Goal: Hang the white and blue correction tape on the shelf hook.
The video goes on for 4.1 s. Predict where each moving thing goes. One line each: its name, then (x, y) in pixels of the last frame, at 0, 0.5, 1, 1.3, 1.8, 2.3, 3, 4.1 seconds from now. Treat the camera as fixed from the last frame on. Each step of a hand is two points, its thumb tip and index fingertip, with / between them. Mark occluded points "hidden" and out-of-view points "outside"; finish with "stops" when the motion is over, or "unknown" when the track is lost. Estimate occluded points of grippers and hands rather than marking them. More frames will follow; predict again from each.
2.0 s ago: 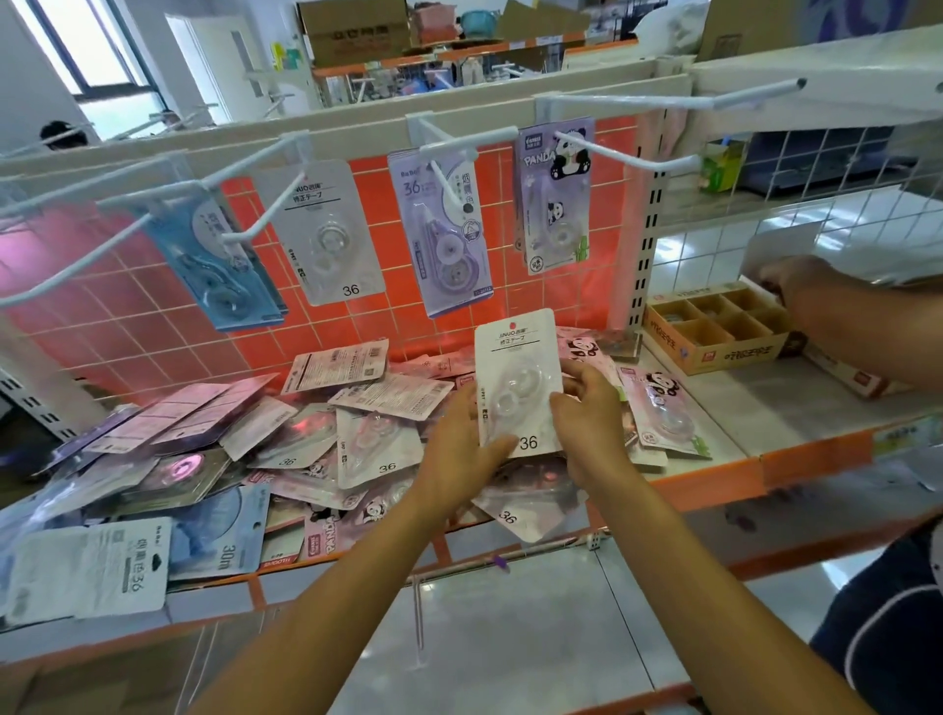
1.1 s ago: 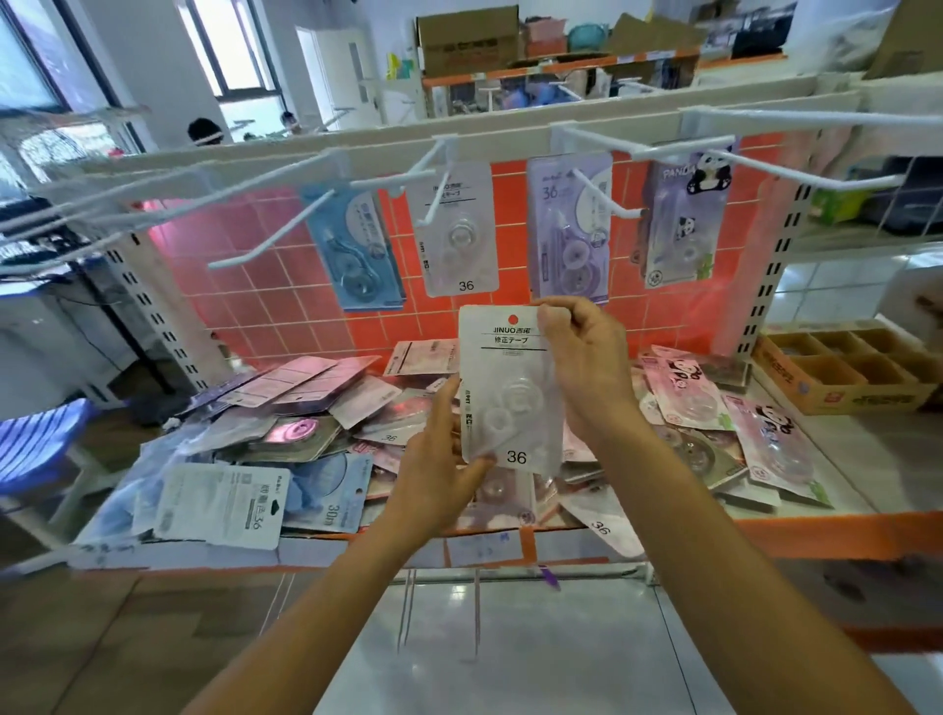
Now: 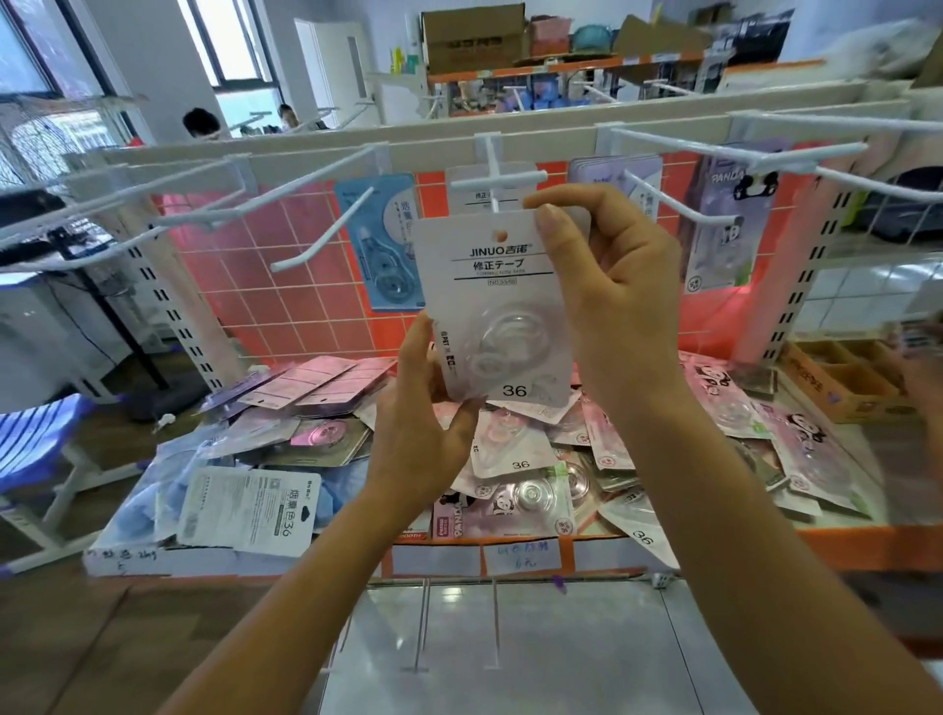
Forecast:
white correction tape pack: (498, 310) (497, 303) (493, 252) (488, 244) (490, 238) stops
purple correction tape pack: hidden hidden hidden hidden hidden hidden (527, 390) (577, 373)
left hand: (481, 399)/(434, 311) (483, 385)/(430, 292) (473, 320)/(440, 245) (462, 303)/(437, 232) (466, 339)/(432, 278) (499, 410)/(496, 402) (507, 414)/(498, 418) (564, 444)/(543, 367)
right hand: (543, 214)/(527, 208) (526, 218)/(520, 209) (498, 184)/(526, 180) (505, 188)/(528, 182) (498, 231)/(531, 238) (512, 404)/(542, 376) (572, 372)/(558, 389) (613, 295)/(597, 311)

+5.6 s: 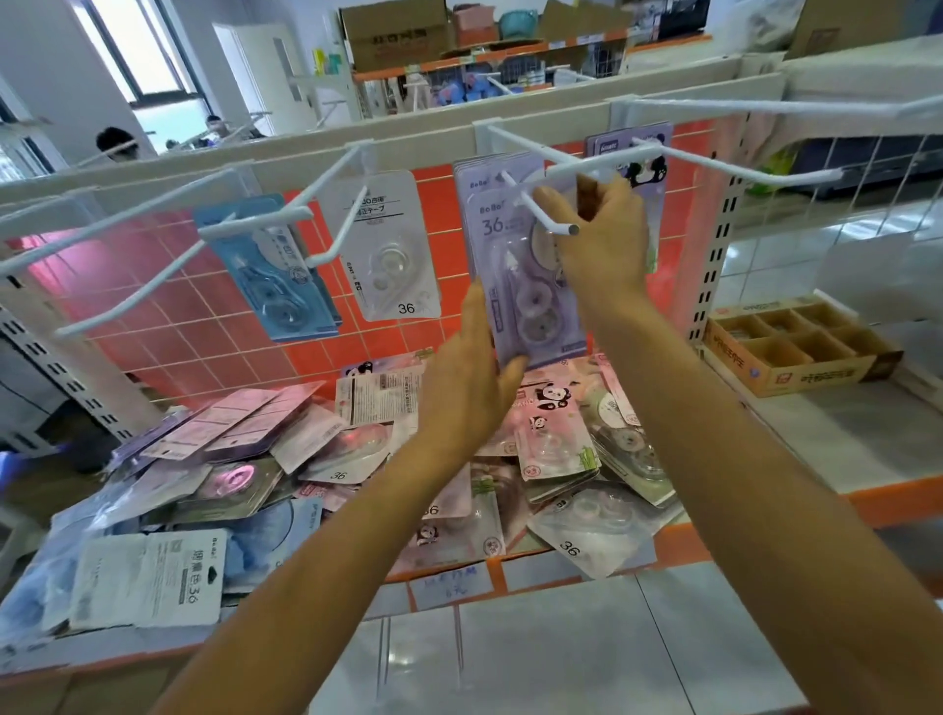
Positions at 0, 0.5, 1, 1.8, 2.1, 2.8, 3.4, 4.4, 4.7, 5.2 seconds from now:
purple correction tape pack: (522, 262) (502, 243) stops
white correction tape pack: (449, 491) (449, 491) (434, 463) (420, 423) (395, 415) (339, 345) (363, 305) (378, 255) stops
left hand: (522, 354)/(478, 281) (485, 333)/(441, 273) (415, 446)/(386, 427) (426, 477)/(384, 428) (408, 472)/(378, 440) (371, 421)/(322, 375) (366, 380)/(324, 321) (389, 375)/(361, 356) (427, 427)/(415, 396) (490, 501)/(491, 466)
right hand: (534, 183)/(549, 193) (518, 203)/(544, 205) (487, 402)/(478, 401) (459, 425)/(439, 397) (428, 363)/(419, 383) (382, 242)/(370, 268) (389, 254)/(405, 258) (439, 318)/(452, 325) (456, 408)/(454, 406) (507, 483)/(496, 462)

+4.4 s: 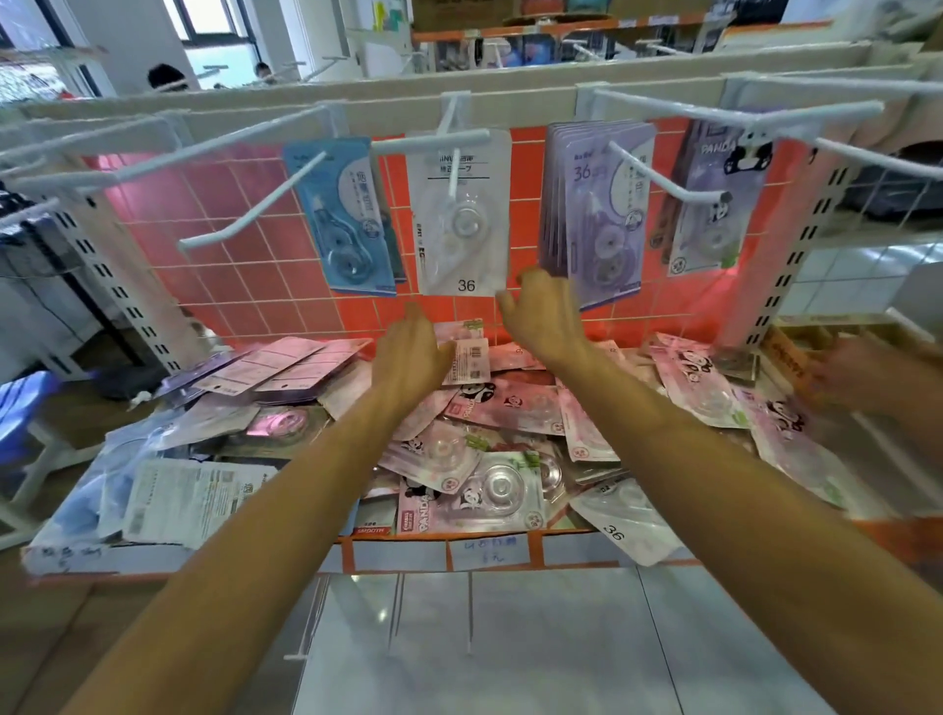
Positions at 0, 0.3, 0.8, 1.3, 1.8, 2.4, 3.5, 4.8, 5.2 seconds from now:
white correction tape pack: (628, 520) (628, 520) (628, 520) (655, 524) (648, 525) (688, 520) (520, 445) (502, 454) (526, 403)
left hand: (448, 339)/(421, 317) (480, 395)/(469, 363) (538, 476)/(540, 442) (587, 521)/(589, 476) (592, 548)/(591, 496) (626, 536)/(554, 442) (491, 463)/(486, 453) (489, 435)/(486, 421) (459, 395)/(421, 360)
right hand: (510, 287)/(520, 296) (511, 380)/(508, 378) (558, 461)/(547, 439) (627, 509)/(626, 475) (632, 586)/(626, 520) (617, 499)/(592, 461) (553, 343)/(536, 334) (485, 436)/(488, 447) (522, 342)/(502, 326)

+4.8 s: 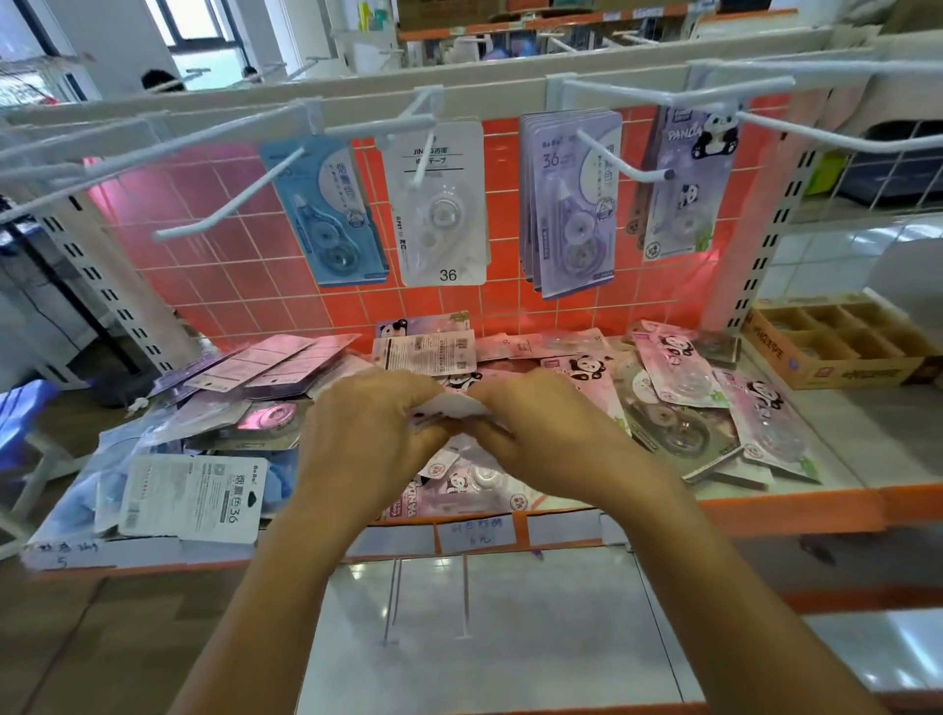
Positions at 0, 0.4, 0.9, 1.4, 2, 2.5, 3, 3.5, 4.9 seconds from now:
white correction tape pack: (454, 413) (466, 360) (441, 305) (430, 291) (419, 292) (426, 288) (435, 221) (441, 208) (442, 205)
pink panda correction tape pack: (768, 422) (768, 422) (768, 422) (768, 422) (768, 422) (768, 422) (768, 422) (768, 422) (772, 400)
left hand: (465, 414)/(463, 402) (434, 376)/(398, 345) (394, 391)/(416, 378) (390, 384)/(408, 377) (380, 384)/(398, 378) (382, 372)/(398, 364) (403, 277)/(416, 285) (412, 270)/(425, 288) (654, 462)/(648, 417)
right hand: (463, 416)/(467, 427) (491, 321)/(469, 305) (475, 255)/(454, 253) (468, 228)/(447, 235) (458, 224)/(443, 249) (456, 224)/(448, 249) (456, 167)/(461, 187) (462, 171)/(478, 192) (732, 446)/(746, 400)

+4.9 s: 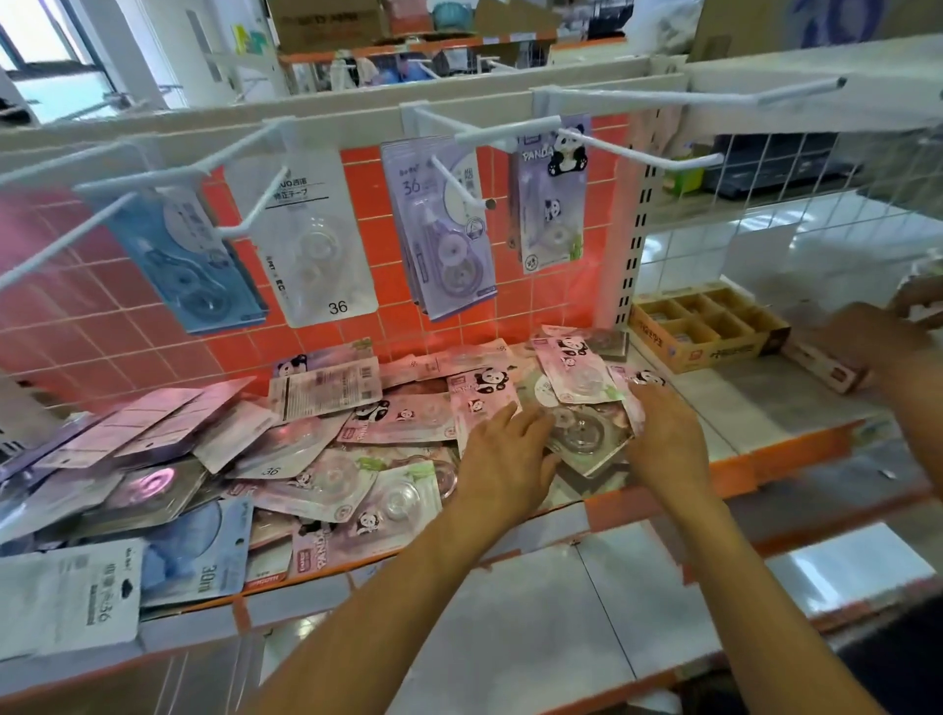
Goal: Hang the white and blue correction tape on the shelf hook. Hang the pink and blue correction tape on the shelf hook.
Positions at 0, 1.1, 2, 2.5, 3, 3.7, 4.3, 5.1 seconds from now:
pink panda correction tape pack: (642, 392) (621, 404) (171, 486) outside outside outside outside outside
left hand: (556, 465)/(547, 422) (545, 464)/(531, 417) (274, 507)/(272, 480) (62, 556)/(79, 502) outside outside (38, 314)/(47, 313) (88, 564)/(96, 511)
right hand: (624, 436)/(631, 391) (638, 407)/(627, 366) (297, 532)/(263, 512) (92, 428)/(96, 399) outside outside outside (90, 539)/(82, 505)

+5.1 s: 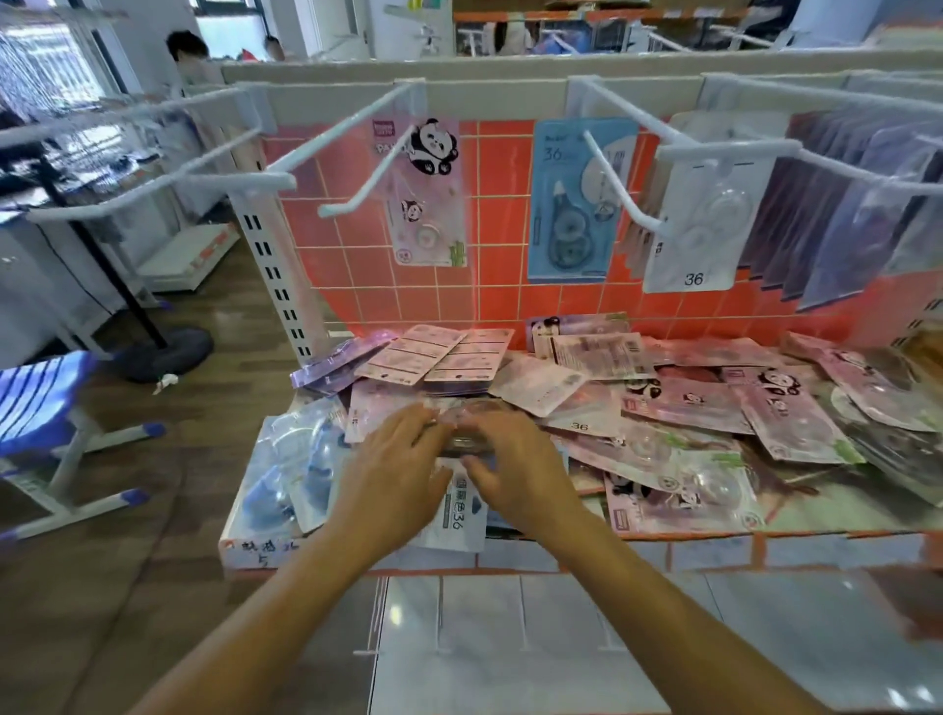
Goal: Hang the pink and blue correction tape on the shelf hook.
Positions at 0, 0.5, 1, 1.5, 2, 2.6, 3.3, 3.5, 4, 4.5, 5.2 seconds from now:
blue correction tape pack: (442, 506) (426, 507) (467, 495) (453, 484) (464, 487) (596, 383) (627, 320) (595, 275) (577, 208) stops
left hand: (446, 476)/(449, 430) (450, 563)/(435, 457) (441, 529)/(451, 480) (441, 527)/(452, 493) (457, 531)/(467, 490) (586, 453)/(584, 417) (604, 390)/(591, 352) (587, 330)/(573, 300) (562, 247)/(544, 240) (573, 354)/(536, 303) (564, 416)/(569, 381)
right hand: (463, 456)/(452, 423) (474, 502)/(481, 476) (539, 428)/(501, 450) (502, 462)/(483, 461) (519, 463)/(499, 459) (665, 286)/(639, 290) (685, 213)/(669, 224) (631, 185)/(630, 203) (600, 136)/(610, 146) (607, 336)/(608, 326) (606, 428)/(607, 443)

